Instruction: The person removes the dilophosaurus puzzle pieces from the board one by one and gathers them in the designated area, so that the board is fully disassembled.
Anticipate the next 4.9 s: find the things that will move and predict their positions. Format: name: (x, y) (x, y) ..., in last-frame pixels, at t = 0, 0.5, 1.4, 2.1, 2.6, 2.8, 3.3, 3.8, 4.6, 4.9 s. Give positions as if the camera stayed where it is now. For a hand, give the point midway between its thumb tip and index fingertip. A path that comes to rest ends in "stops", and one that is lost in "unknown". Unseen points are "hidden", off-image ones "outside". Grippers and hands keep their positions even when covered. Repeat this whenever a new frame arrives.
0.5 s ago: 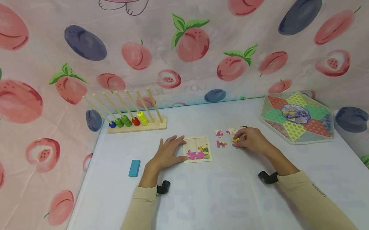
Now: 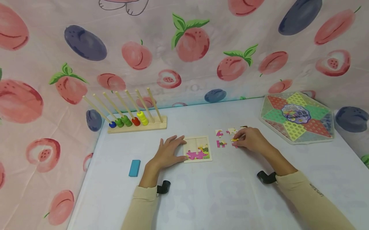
yellow and green puzzle piece: (204, 148) (204, 148) (204, 148) (203, 147) (204, 148) (204, 149) (203, 148) (205, 147) (234, 133) (247, 136)
right hand: (235, 142) (235, 143) (217, 140) (200, 151) (202, 151) (203, 151) (203, 153) (202, 151) (231, 136) (246, 138)

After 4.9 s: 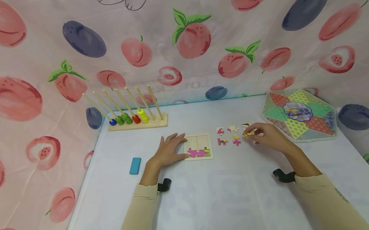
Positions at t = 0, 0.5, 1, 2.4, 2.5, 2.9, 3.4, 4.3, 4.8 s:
right hand: (247, 136) (249, 140) (249, 140) (206, 143) (203, 145) (193, 151) stops

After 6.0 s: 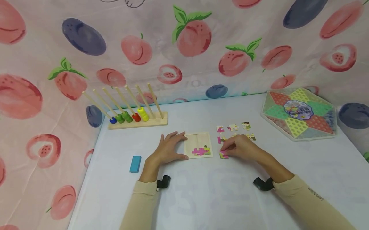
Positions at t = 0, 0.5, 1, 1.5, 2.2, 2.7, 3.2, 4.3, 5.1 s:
mostly pink puzzle edge piece: (199, 151) (199, 151) (199, 151) (199, 151) (199, 151) (199, 152) (199, 151) (205, 146) (243, 150)
right hand: (224, 153) (224, 155) (223, 153) (218, 150) (197, 151) (198, 152) (197, 154) (203, 146) (243, 152)

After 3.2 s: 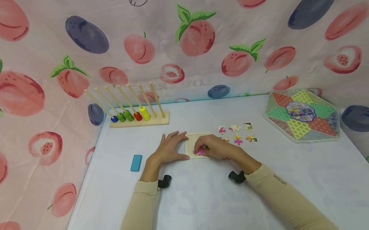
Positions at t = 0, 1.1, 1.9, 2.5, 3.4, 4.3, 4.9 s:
mostly pink puzzle edge piece: (201, 151) (206, 146) (245, 151) (243, 156) stops
right hand: (199, 154) (204, 146) (245, 153) (241, 158) (240, 156) (211, 148) (206, 152)

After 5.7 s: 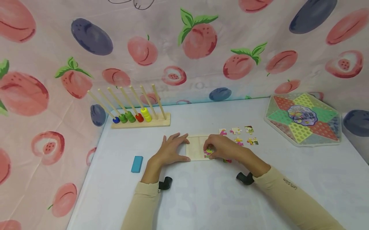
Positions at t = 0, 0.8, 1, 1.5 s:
green and pink puzzle corner piece: (209, 152) (219, 144) (234, 141) (257, 147)
right hand: (207, 155) (218, 144) (234, 143) (256, 149)

